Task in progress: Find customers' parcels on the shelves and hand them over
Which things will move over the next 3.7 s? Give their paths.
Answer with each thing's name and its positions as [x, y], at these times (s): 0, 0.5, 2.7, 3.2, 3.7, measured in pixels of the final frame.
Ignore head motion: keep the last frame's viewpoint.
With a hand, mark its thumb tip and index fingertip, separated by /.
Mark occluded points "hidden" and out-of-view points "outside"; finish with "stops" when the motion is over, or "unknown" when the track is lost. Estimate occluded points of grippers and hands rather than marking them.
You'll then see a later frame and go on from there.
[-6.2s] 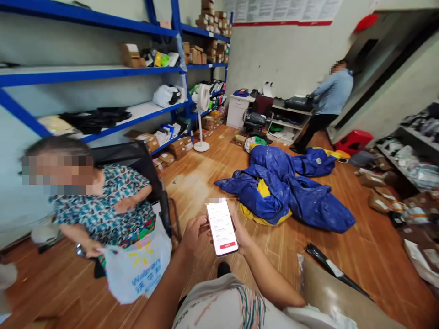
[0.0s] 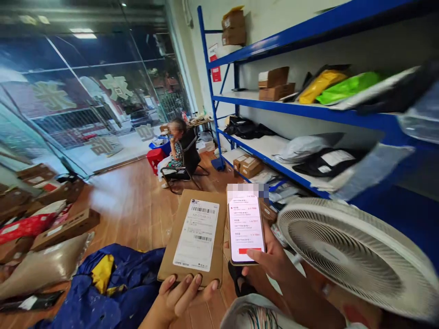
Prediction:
smartphone: [246, 226] [174, 152] hidden [152, 123] [148, 121]
flat cardboard box with white label: [195, 239] [151, 164] [135, 107] [148, 108] [148, 112]
left hand: [204, 277]/[216, 284] [160, 185]/[165, 183] [147, 125]/[149, 123] [159, 125]/[160, 123] unknown
right hand: [246, 252]/[246, 213] [173, 156]/[175, 151] unknown

